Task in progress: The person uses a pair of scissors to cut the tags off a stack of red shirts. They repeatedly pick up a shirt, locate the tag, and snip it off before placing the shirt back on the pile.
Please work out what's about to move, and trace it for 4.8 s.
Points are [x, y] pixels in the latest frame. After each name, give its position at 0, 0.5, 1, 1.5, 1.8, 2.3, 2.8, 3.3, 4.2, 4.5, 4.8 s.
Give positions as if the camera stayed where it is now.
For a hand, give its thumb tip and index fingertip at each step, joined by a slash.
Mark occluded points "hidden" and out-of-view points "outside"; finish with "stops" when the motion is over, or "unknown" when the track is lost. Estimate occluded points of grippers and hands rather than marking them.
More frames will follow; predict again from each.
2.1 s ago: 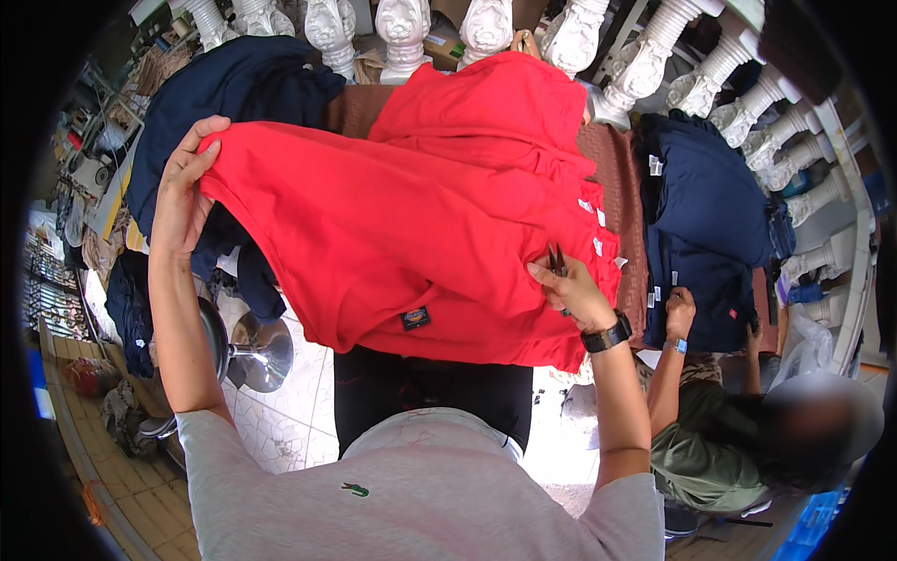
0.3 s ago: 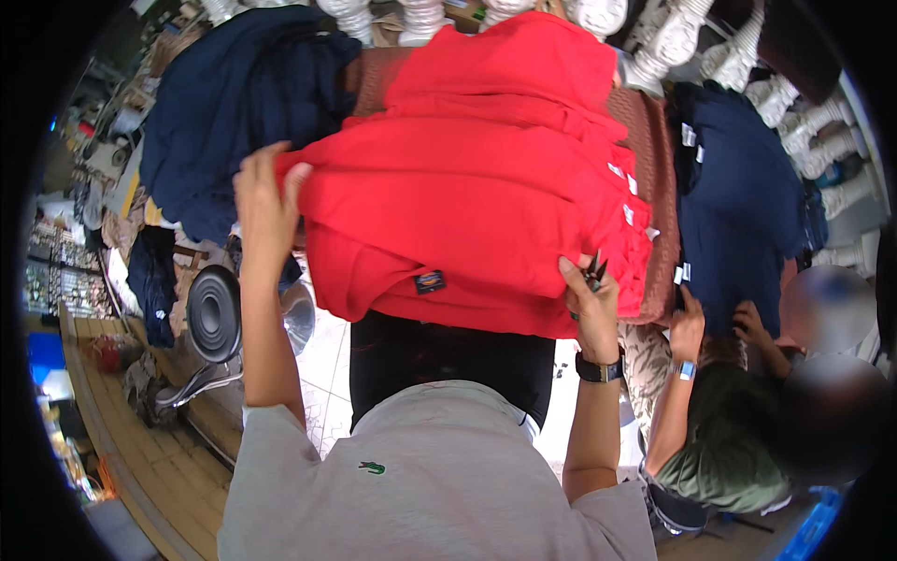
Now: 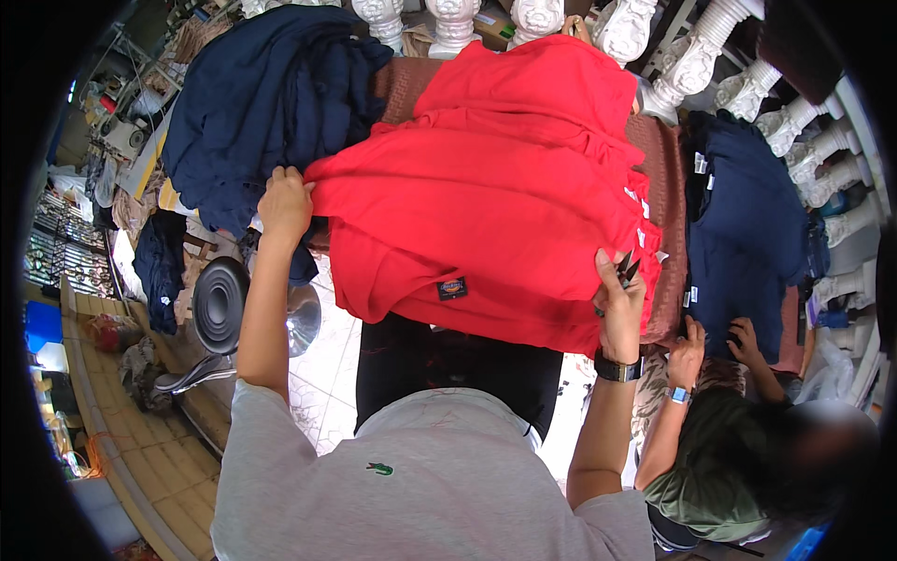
red sleeveless shirt: [469, 217] [505, 61] [517, 21] [511, 46] [505, 22] [531, 25] [523, 81] stops
black thread snips: [624, 276] [784, 76] [780, 60] [788, 72] [820, 107] [762, 43] [664, 180] [569, 301] [543, 314] [515, 312] [523, 313]
left hand: [313, 175]/[296, 176] outside outside outside outside outside [414, 111]/[422, 96] [411, 284]/[400, 252] [358, 314]/[354, 316] [364, 321]/[350, 305] [428, 330]/[429, 330]
right hand: [602, 253]/[607, 259] [759, 41]/[754, 42] [753, 29]/[752, 40] [750, 44]/[749, 36] [791, 65]/[795, 60] [735, 19]/[737, 26] [639, 176]/[646, 176] [544, 293]/[548, 294] [514, 307]/[519, 306] [491, 306]/[498, 298] [495, 311]/[501, 304]

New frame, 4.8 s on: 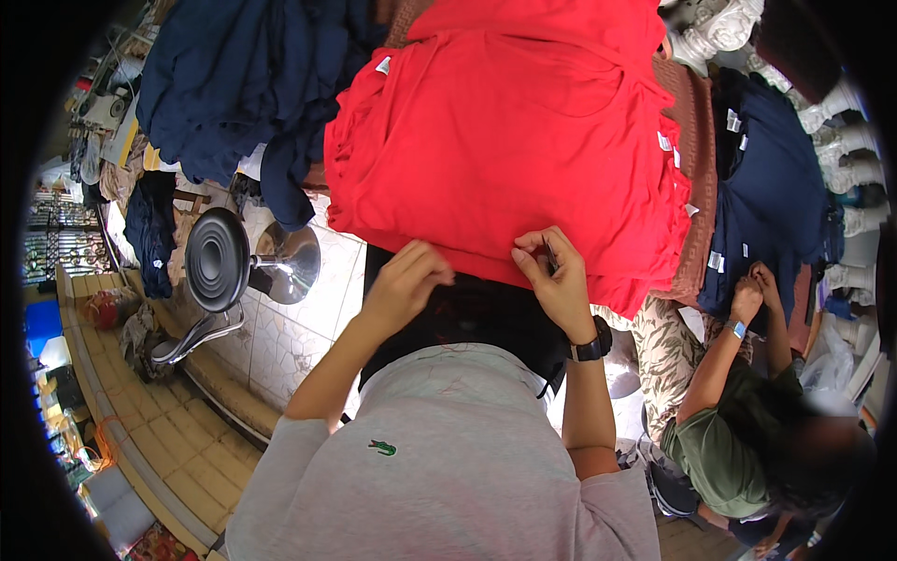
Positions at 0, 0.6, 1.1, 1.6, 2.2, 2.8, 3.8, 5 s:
red sleeveless shirt: [502, 154] [502, 154] [502, 154] [516, 149] [504, 139] [492, 132] [510, 145] [515, 145]
black thread snips: [548, 259] [517, 243] [591, 217] [610, 132] [594, 137] [588, 195] [598, 202] [553, 230]
left hand: [440, 275]/[441, 275] [397, 208]/[374, 172] [417, 252]/[403, 226] [505, 67]/[493, 20] [539, 143]/[528, 103] [544, 179]/[563, 150] [544, 182]/[541, 183] [545, 189]/[541, 197]
right hand: [517, 256]/[523, 248] [489, 259]/[504, 230] [555, 198]/[561, 199] [576, 113]/[576, 108] [562, 124]/[563, 113] [569, 184]/[570, 168] [573, 183]/[572, 181] [574, 217]/[540, 248]

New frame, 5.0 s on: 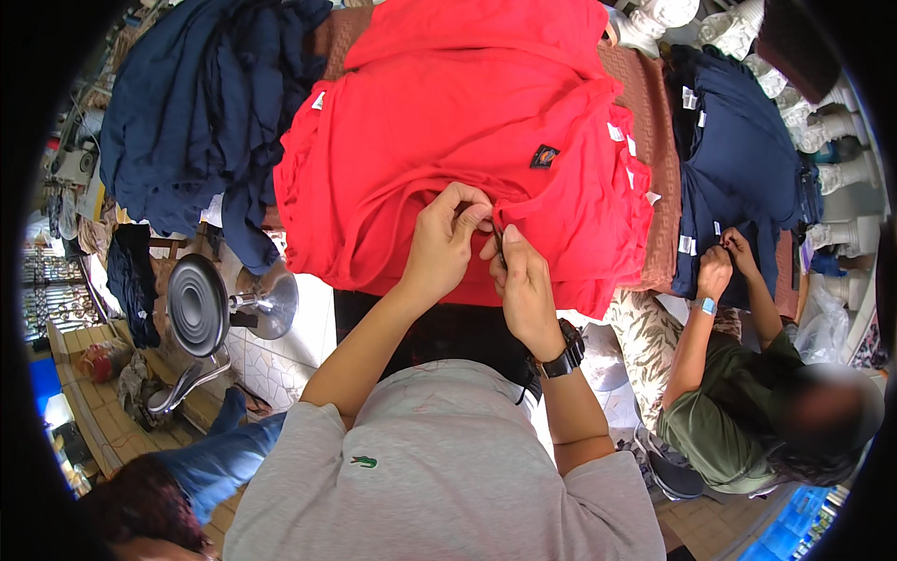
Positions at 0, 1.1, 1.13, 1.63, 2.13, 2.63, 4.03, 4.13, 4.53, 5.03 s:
black thread snips: [499, 244] [557, 251] [556, 249] [559, 256] [557, 260] [554, 261] [523, 272] [525, 274] [572, 242] [564, 238]
left hand: [486, 204]/[484, 212] [515, 236]/[517, 207] [516, 235]/[517, 206] [501, 217]/[501, 215] [508, 232]/[504, 231] [510, 250]/[504, 248] [514, 246]/[511, 248] [518, 253]/[513, 252] [515, 223]/[512, 210] [527, 221]/[522, 203]
right hand: [517, 228]/[490, 264] [523, 239]/[530, 240] [523, 238]/[531, 237] [529, 239]/[548, 231] [525, 243]/[543, 236] [523, 245]/[546, 230] [528, 243]/[517, 276] [530, 242]/[519, 275] [541, 235]/[559, 220] [540, 236]/[535, 217]

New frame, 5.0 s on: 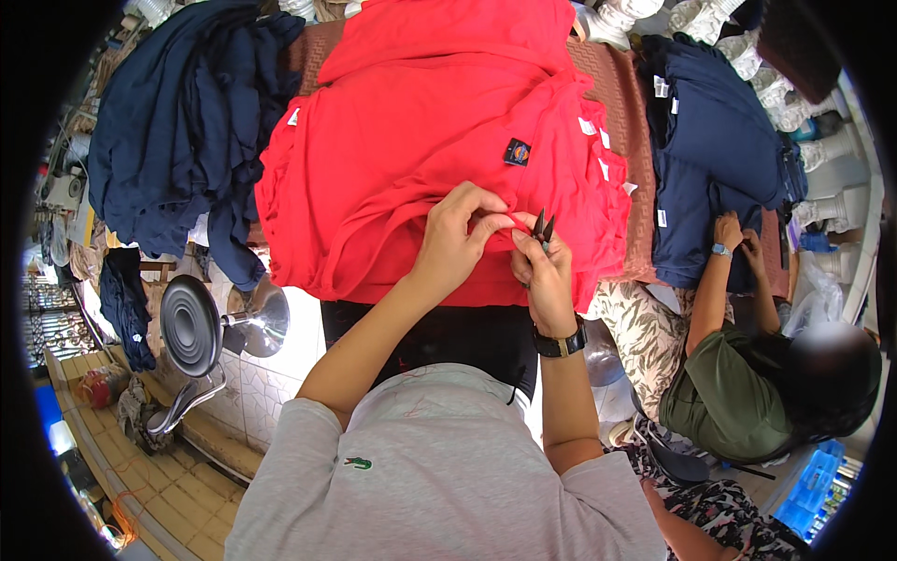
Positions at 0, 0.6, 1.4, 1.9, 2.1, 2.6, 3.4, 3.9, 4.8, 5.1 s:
black thread snips: [541, 234] [543, 241] [509, 249] [559, 249] [566, 238] [542, 224] [532, 233] [530, 236] [496, 248] [500, 244]
left hand: [503, 220]/[496, 203] [495, 222]/[492, 222] [500, 238]/[494, 238] [494, 214]/[490, 199] [466, 197]/[457, 195] [431, 193]/[434, 161] [465, 202]/[467, 203] [466, 203]/[466, 206] [472, 224]/[468, 225] [475, 245]/[473, 247]
right hand: [517, 234]/[511, 216] [518, 238]/[513, 222] [516, 235]/[502, 265] [517, 245]/[535, 227] [517, 223]/[542, 205] [490, 213]/[510, 192] [488, 222]/[522, 193] [488, 224]/[519, 196] [505, 226]/[482, 263] [515, 219]/[495, 261]

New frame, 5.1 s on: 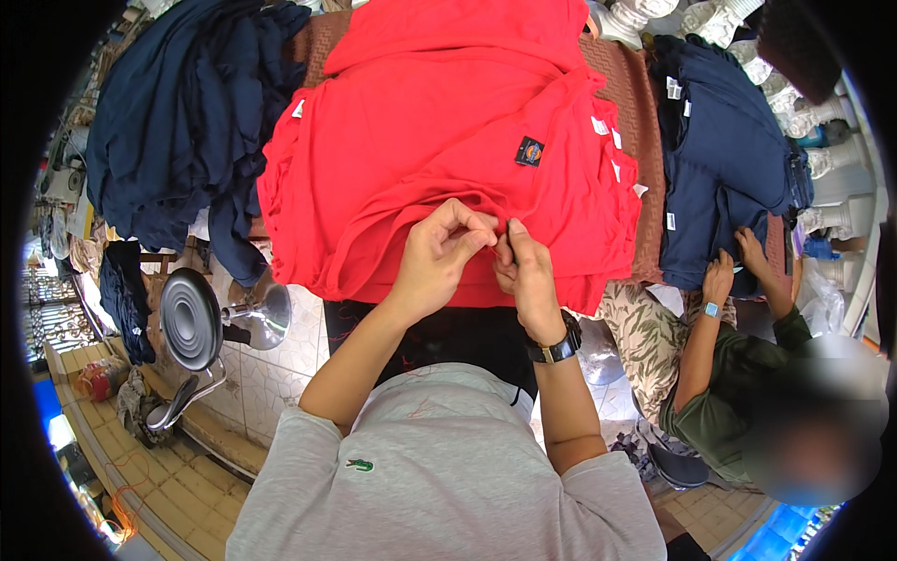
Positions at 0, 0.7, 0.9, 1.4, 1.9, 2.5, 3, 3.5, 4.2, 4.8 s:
black thread snips: [510, 245] [557, 236] [553, 240] [534, 251] [540, 238] [534, 248] [535, 253] [523, 265] [505, 283] [583, 260]
left hand: [486, 246]/[484, 249] [490, 231]/[499, 214] [467, 230]/[479, 211] [494, 230]/[489, 226] [487, 227]/[489, 218] [482, 216]/[480, 211] [481, 215]/[480, 219] [488, 227]/[484, 228] [496, 241]/[493, 244] [482, 283]/[476, 265]
right hand: [527, 221]/[504, 262] [513, 226]/[532, 214] [510, 230]/[526, 219] [510, 231]/[519, 220] [508, 227]/[518, 221] [504, 232]/[505, 218] [506, 233]/[508, 224] [524, 258]/[514, 261] [512, 248]/[490, 275] [556, 265]/[555, 241]

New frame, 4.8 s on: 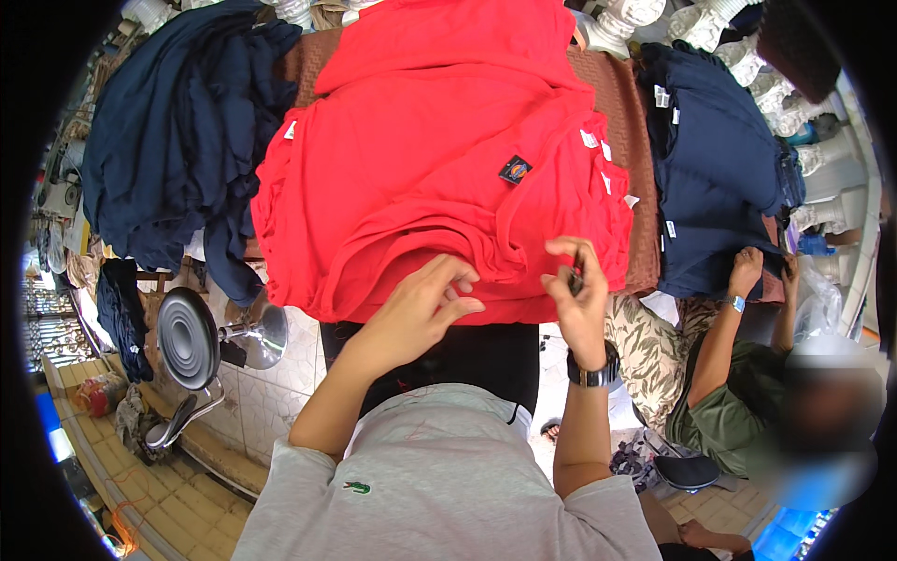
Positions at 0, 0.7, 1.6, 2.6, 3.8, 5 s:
black thread snips: [576, 273] [552, 256] [528, 222] [535, 246] [548, 236] [533, 254]
left hand: [475, 300]/[468, 283] [445, 242]/[434, 211] [448, 220]/[447, 209] [465, 235]/[463, 238] [462, 208]/[459, 198] [471, 242]/[469, 233]
right hand: [548, 279]/[547, 256] [505, 238]/[520, 204] [501, 213]/[492, 211] [513, 229]/[500, 233] [516, 236]/[510, 217] [486, 254]/[495, 236]

